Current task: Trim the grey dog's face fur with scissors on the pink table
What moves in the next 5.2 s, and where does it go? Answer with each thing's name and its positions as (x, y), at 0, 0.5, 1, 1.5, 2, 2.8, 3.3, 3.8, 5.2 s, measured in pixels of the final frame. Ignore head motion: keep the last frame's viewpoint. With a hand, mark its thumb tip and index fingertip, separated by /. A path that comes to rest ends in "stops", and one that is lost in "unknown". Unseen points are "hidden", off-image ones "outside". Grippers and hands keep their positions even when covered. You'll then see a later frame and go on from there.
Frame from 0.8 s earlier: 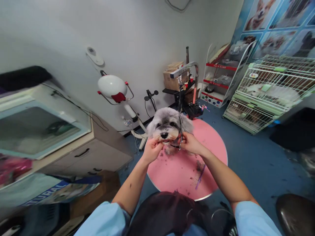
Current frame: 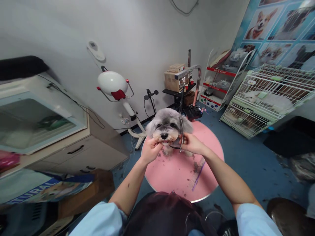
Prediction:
metal grooming scissors: (183, 136) (173, 144) (168, 147) (166, 147) (167, 145) (191, 170) (187, 138) (166, 150) (165, 134)
grey dog: (169, 128) (170, 129) (171, 129) (173, 130) (173, 130) (173, 126) (166, 125) (174, 126) (174, 125)
left hand: (164, 143)/(163, 147) (164, 142)/(162, 147) (164, 142)/(162, 146) (163, 141)/(161, 146) (162, 142)/(159, 147) (171, 132)/(168, 138) (166, 133)/(165, 137) (159, 123)/(158, 126) (157, 130)/(152, 135)
right hand: (180, 148)/(179, 140) (166, 148)/(168, 140) (163, 150)/(166, 144) (160, 151)/(163, 145) (164, 150)/(165, 144) (192, 171)/(193, 176) (176, 140)/(176, 140) (159, 151)/(166, 142) (158, 142)/(161, 135)

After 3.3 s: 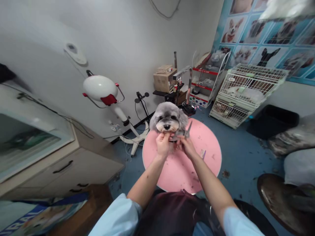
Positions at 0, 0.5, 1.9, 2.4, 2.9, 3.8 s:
metal grooming scissors: (188, 132) (170, 147) (167, 132) (168, 138) (166, 134) (165, 135)
grey dog: (169, 123) (176, 122) stops
left hand: (170, 130)/(170, 134) (162, 121)/(161, 124) (162, 128)/(158, 133) (161, 128)/(158, 133) (163, 130)/(160, 135) (164, 133)/(163, 137)
right hand: (178, 136)/(177, 136) (164, 148)/(169, 140) (162, 140)/(163, 134) (160, 142)/(163, 136) (161, 142)/(161, 135) (163, 143)/(163, 137)

